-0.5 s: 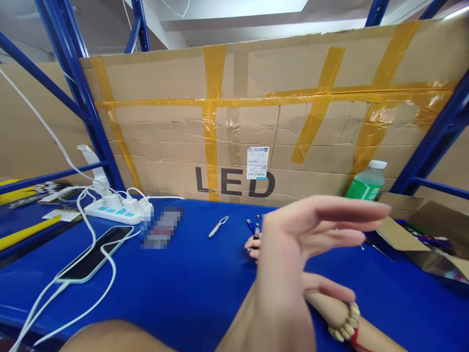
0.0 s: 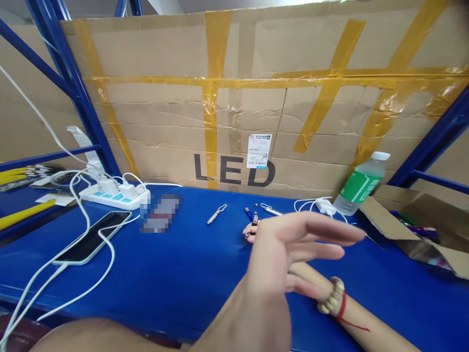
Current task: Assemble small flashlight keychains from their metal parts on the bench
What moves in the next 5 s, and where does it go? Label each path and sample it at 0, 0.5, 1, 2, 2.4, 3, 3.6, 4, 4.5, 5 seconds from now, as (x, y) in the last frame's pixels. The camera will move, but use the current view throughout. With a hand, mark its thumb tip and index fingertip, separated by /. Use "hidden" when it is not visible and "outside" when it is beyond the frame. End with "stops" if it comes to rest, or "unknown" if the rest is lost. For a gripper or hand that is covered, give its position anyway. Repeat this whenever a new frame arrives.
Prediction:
black flashlight body: hidden hidden (253, 223) (239, 225) (240, 229) (244, 237) (246, 241) (244, 237) (240, 231) (238, 232)
small silver end cap: hidden hidden hidden (257, 226) (255, 224) (257, 237) (256, 239) (254, 234) (252, 227) (251, 227)
left hand: (305, 234)/(307, 215) (296, 248)/(290, 206) (251, 226)/(254, 224) (250, 225)/(249, 225) (250, 228)/(253, 229) (252, 237)/(257, 238) (253, 240)/(262, 243) (249, 237)/(258, 232) (247, 230)/(253, 226) (247, 230)/(253, 226)

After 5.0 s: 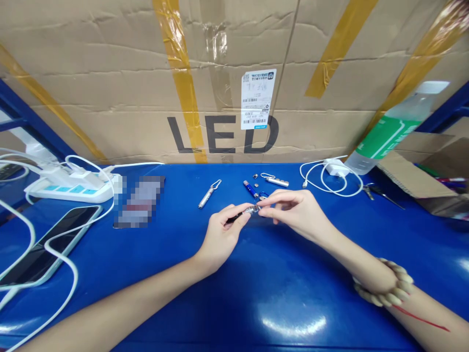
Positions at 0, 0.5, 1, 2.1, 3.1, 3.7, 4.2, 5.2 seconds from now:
black flashlight body: (237, 216) (242, 223) (245, 225) (246, 226) (246, 224) (250, 228) (251, 230) (247, 231)
small silver end cap: (255, 209) (257, 219) (261, 223) (261, 220) (258, 219) (262, 225) (263, 228) (258, 228)
left hand: (249, 213)/(257, 206) (255, 220)/(263, 222) (255, 225)/(263, 226) (257, 227)/(262, 225) (254, 224)/(263, 220) (258, 227)/(269, 234) (256, 229)/(259, 241) (254, 231)/(261, 234)
right hand: (256, 213)/(257, 207) (258, 220)/(265, 222) (260, 227)/(262, 226) (262, 224)/(270, 225) (259, 223)/(272, 222) (268, 224)/(265, 228) (265, 228)/(264, 228) (256, 233)/(268, 234)

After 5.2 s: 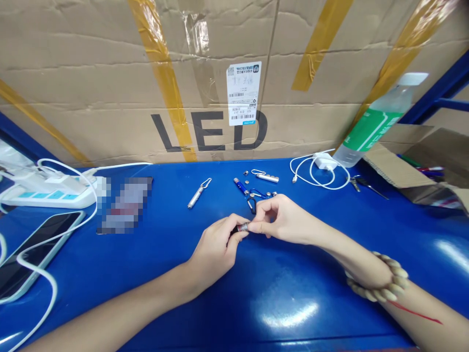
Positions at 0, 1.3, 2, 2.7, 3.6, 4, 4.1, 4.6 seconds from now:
black flashlight body: (236, 230) (227, 221) (220, 218) (218, 221) (222, 229) (220, 228) (221, 218) (236, 225)
small silver end cap: (246, 227) (239, 210) (220, 205) (220, 207) (227, 220) (220, 212) (222, 208) (242, 221)
black carabiner clip: (251, 205) (251, 205) (245, 214) (239, 220) (242, 223) (241, 215) (243, 212) (244, 210)
left hand: (242, 229)/(250, 232) (240, 215)/(243, 211) (235, 208)/(229, 222) (234, 211)/(225, 224) (234, 217)/(226, 233) (236, 216)/(227, 227) (223, 209)/(228, 226) (239, 224)/(243, 236)
right hand: (244, 232)/(256, 232) (254, 203)/(257, 195) (252, 218)/(251, 219) (245, 224)/(239, 220) (242, 227)/(239, 224) (246, 221)/(241, 218) (248, 217)/(242, 212) (251, 216)/(244, 209)

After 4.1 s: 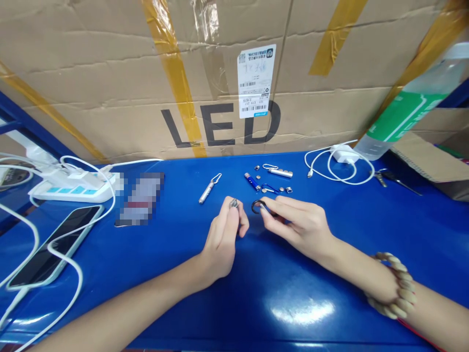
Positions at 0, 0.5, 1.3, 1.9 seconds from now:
black flashlight body: (234, 213) (250, 221) (241, 208) (236, 205)
small silver end cap: (234, 203) (256, 217) (246, 204) (242, 203)
black carabiner clip: (259, 207) (260, 207) (253, 203) (249, 202)
left hand: (235, 204)/(241, 221) (253, 220)/(257, 232) (245, 206)/(249, 218) (232, 209)/(240, 207)
right hand: (262, 213)/(256, 207) (266, 211)/(258, 204) (260, 210)/(249, 193) (259, 210)/(249, 202)

